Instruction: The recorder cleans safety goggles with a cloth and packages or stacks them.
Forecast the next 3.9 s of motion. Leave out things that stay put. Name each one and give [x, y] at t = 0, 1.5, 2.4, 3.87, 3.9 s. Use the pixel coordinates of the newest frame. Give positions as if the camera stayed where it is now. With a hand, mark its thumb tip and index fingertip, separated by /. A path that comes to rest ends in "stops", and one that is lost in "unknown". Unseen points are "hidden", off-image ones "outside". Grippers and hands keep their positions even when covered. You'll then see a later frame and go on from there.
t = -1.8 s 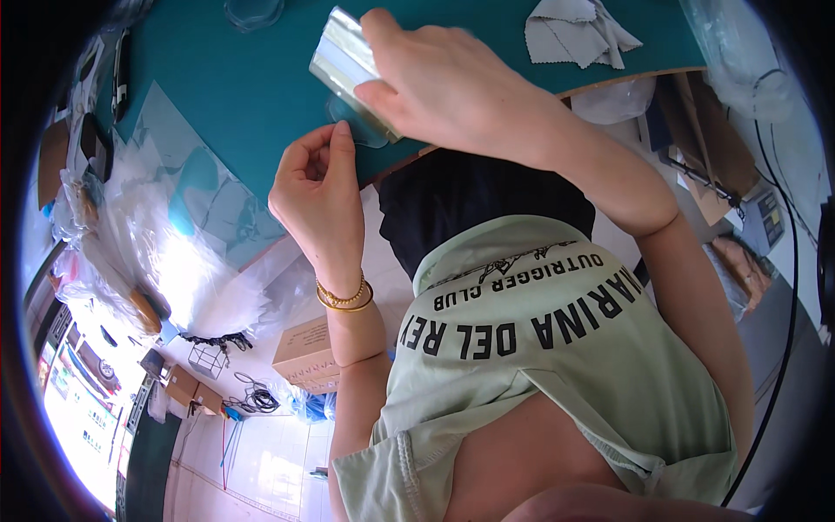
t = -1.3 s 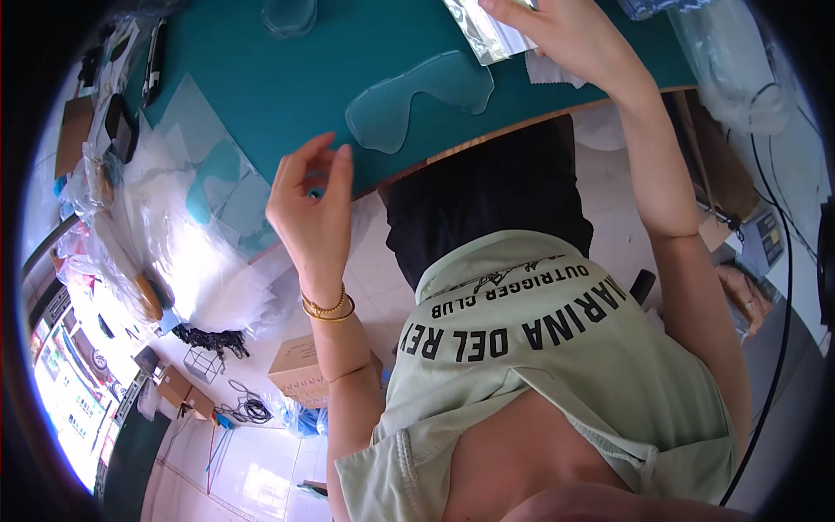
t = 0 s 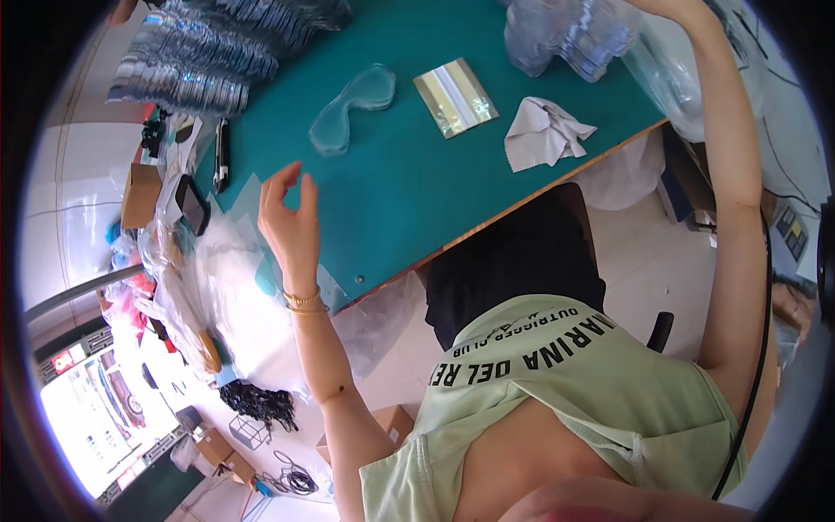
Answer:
light gray cleaning cloth: [545, 133] [434, 242] [467, 195] [550, 122] [550, 122]
clear plastic sheet: [274, 254] [274, 254] [274, 254] [282, 269] [268, 268]
left hand: [307, 177]/[299, 166] [425, 245]/[388, 209] [423, 244]/[382, 211] [270, 292]/[265, 283] [267, 296]/[262, 287]
right hand: outside [427, 229]/[415, 222] [467, 194]/[457, 186] [241, 241]/[248, 235] [241, 222]/[249, 217]

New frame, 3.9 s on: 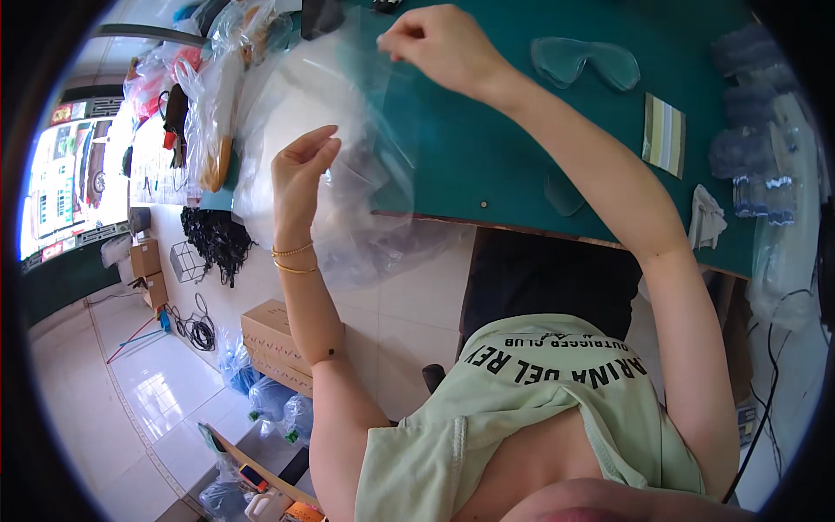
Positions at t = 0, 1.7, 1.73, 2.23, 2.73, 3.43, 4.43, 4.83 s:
clear goggle lens: [571, 192] [571, 192] [571, 192] [571, 192] [571, 192] [571, 192] [579, 191] [592, 187]
goggle-shaped protective film: hidden [562, 211] [563, 211] [595, 184] [589, 184] [588, 187] [591, 188] [579, 201]
left hand: [337, 145]/[335, 133] [530, 230]/[521, 217] [530, 230]/[521, 217] [538, 181]/[532, 168] [534, 180]/[524, 152] [536, 179]/[524, 150] stops
right hand: [389, 52]/[397, 55] [611, 222]/[623, 223] [605, 218]/[618, 218] [643, 207]/[641, 218] [636, 204]/[634, 216] unknown

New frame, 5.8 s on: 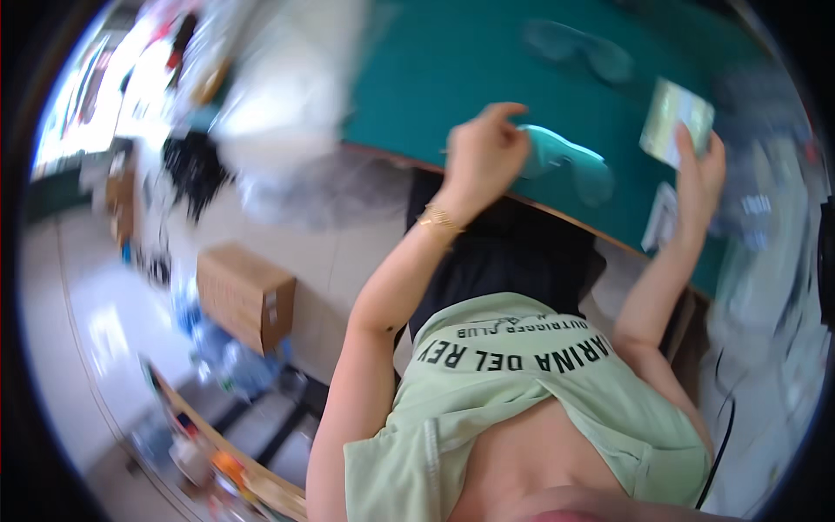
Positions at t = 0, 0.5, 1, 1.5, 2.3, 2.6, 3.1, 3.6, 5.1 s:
shiny rectangular film-wrapped pad: [677, 124] [641, 186] [652, 207] [650, 202] [625, 178] [647, 183] [581, 143] [565, 140] [664, 155]
clear goggle lens: [566, 157] [579, 164] [582, 164] [579, 164] [607, 168] [583, 163] [558, 164] [577, 165] [585, 123]
goggle-shaped protective film: [566, 157] [573, 163] [577, 163] [573, 163] [597, 166] [576, 162] [552, 163] [572, 165] [584, 122]
left hand: [521, 132]/[519, 108] [531, 143]/[528, 124] [532, 143]/[529, 122] [527, 145]/[526, 122] [568, 156]/[559, 112] [525, 144]/[517, 113] [519, 150]/[514, 121] [523, 152]/[515, 124] [570, 120]/[570, 97]
right hand: [680, 123]/[695, 120] [629, 194]/[648, 185] [645, 210]/[659, 205] [643, 208]/[653, 204] [612, 191]/[635, 189] [640, 187]/[654, 179] [582, 156]/[602, 153] [563, 157]/[586, 151] [667, 224]/[668, 205]

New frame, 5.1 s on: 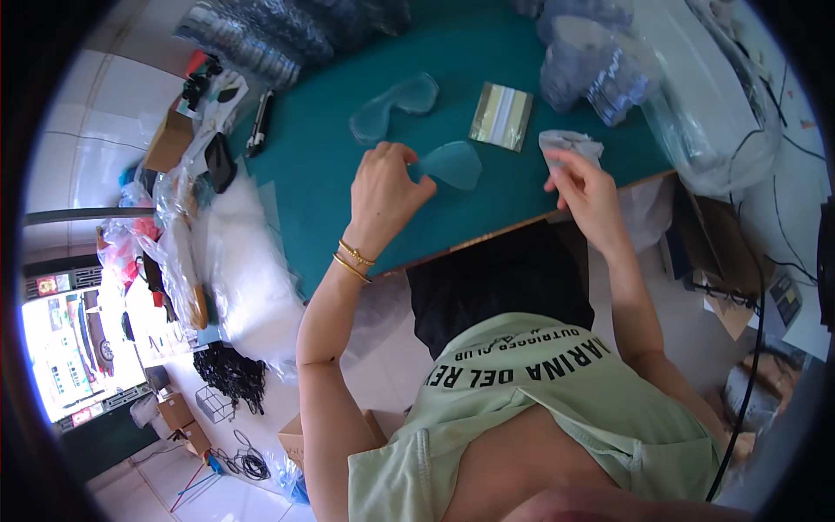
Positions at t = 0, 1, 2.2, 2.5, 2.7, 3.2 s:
left hand: [420, 174]/[409, 157] [337, 349]/[333, 341] [445, 301]/[445, 283] [419, 337]/[413, 310] [432, 337]/[427, 310] [469, 349]/[454, 333]
right hand: [555, 168]/[546, 152] [652, 415]/[664, 396] [604, 231]/[608, 230] [572, 253]/[571, 272] [577, 275]/[570, 294] [587, 257]/[585, 269]

